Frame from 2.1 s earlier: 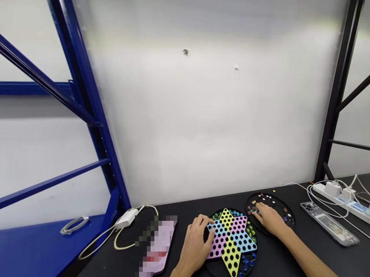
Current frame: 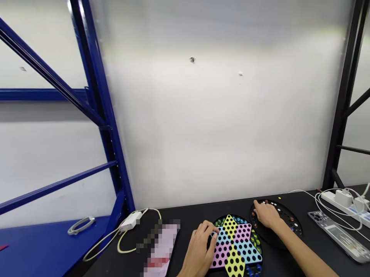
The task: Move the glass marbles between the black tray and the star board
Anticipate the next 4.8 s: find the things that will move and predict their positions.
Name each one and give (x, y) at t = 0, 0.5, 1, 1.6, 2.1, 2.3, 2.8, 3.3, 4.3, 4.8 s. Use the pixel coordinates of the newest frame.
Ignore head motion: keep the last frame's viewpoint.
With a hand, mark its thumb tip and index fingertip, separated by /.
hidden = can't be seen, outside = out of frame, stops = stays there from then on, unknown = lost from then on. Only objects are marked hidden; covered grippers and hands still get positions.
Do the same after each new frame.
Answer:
handful of white glass marbles: hidden (275, 208) hidden hidden outside stops
left hand: (216, 231)/(220, 234) (216, 231)/(221, 233) (209, 227)/(213, 233) (207, 225)/(210, 231) (209, 226)/(212, 232) (209, 225)/(212, 231) (210, 226)/(212, 232) stops
right hand: (256, 208)/(254, 207) (277, 198)/(268, 198) (212, 241)/(218, 256) outside (291, 215)/(285, 214) (288, 220)/(285, 224) (285, 236)/(286, 242) unknown

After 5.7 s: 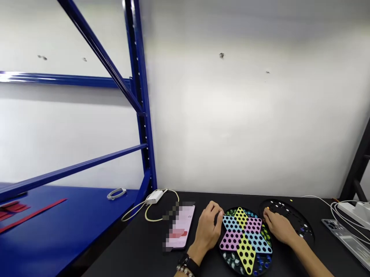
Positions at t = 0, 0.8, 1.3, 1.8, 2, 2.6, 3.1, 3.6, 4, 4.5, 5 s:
round black tray with printed game on its back: (286, 223) (286, 223) (286, 223) (286, 223) (286, 223) (286, 223) (286, 226) (301, 224) (243, 239) stops
handful of red glass marbles: hidden hidden (213, 218) (216, 222) (218, 224) (223, 231) hidden hidden hidden hidden hidden
left hand: (221, 211)/(224, 218) (214, 211)/(219, 214) (210, 213)/(217, 213) (218, 213)/(221, 220) (218, 214)/(220, 221) (218, 211)/(219, 219) (222, 212)/(225, 220) (221, 213)/(224, 222) (218, 211)/(221, 206) (235, 242)/(229, 212) (236, 239)/(231, 214)
right hand: (266, 216)/(264, 219) (238, 197)/(242, 209) (214, 226)/(212, 222) (253, 208)/(250, 204) (269, 208)/(267, 207) (234, 213)/(231, 219) (288, 241)/(284, 234) (322, 226)/(321, 225) (256, 209)/(255, 213) (253, 211)/(255, 217) (251, 220)/(250, 210)

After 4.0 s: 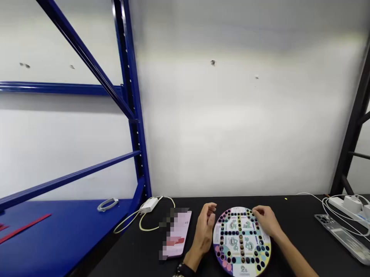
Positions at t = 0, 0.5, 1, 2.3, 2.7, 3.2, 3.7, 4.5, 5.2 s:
round black tray with printed game on its back: (242, 240) (243, 241) (244, 241) (247, 246) (246, 248) (280, 208) (289, 221) stops
left hand: (215, 214)/(219, 209) (233, 244)/(226, 215) (235, 241)/(229, 216) (232, 235)/(226, 212) (225, 224)/(221, 226) (228, 222)/(227, 219) (228, 231)/(230, 224) (228, 230)/(230, 223) (229, 229)/(231, 224)
right hand: (253, 209)/(252, 213) (250, 211)/(253, 217) (249, 220)/(248, 211) (248, 221)/(249, 214) (249, 217)/(250, 213) (301, 197)/(303, 197) (274, 231)/(271, 227) (266, 233)/(266, 243) (267, 235)/(268, 242)

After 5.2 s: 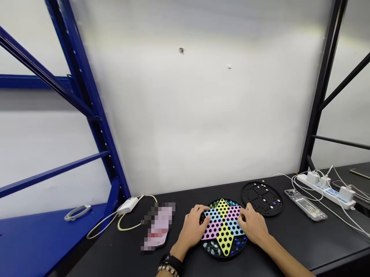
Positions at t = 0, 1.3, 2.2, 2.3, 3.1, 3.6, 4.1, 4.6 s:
round Chinese checkers board with colorful star: (224, 224) (225, 226) (225, 226) (225, 225) (224, 225) (225, 225) (226, 231) (225, 230)
left hand: (209, 215)/(211, 211) (209, 216)/(211, 211) (209, 217)/(212, 211) (209, 218)/(212, 212) (209, 220)/(212, 210) (219, 205)/(221, 203) (218, 210)/(215, 214) (216, 207)/(211, 216)
right hand: (243, 215)/(244, 221) (240, 211)/(248, 228) (247, 206)/(247, 208) (246, 212)/(245, 213) (237, 220)/(237, 212) (241, 215)/(241, 215) (239, 227)/(241, 221) (239, 222)/(242, 220)

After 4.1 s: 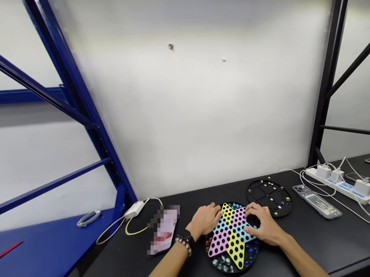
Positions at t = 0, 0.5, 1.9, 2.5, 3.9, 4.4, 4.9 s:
round Chinese checkers board with colorful star: (231, 232) (230, 232) (233, 237) (231, 232) (231, 228) (231, 228) (228, 224)
left hand: (222, 210)/(220, 214) (220, 207)/(216, 216) (237, 206)/(240, 194) (214, 215)/(219, 216) (248, 183)/(245, 191) (208, 214)/(210, 219) (208, 220)/(209, 217)

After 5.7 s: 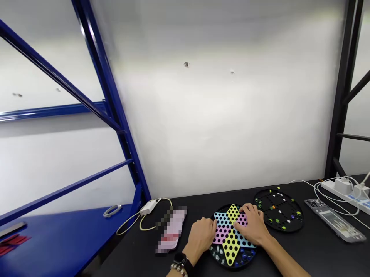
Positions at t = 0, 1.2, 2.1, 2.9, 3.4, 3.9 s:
round Chinese checkers board with colorful star: (232, 232) (233, 231) (230, 214) (228, 214) (230, 213) (225, 211)
handful of dark blue glass marbles: (247, 256) (247, 256) (247, 256) (247, 256) (222, 233) (207, 220)
left hand: (214, 224)/(214, 228) (228, 270)/(227, 248) (216, 212)/(215, 213) (262, 208)/(259, 205) (227, 238)/(226, 229) (209, 218)/(208, 213)
right hand: (237, 222)/(239, 215) (260, 204)/(263, 210) (244, 215)/(249, 216) (256, 194)/(254, 205) (257, 202)/(258, 203) (235, 226)/(238, 225)

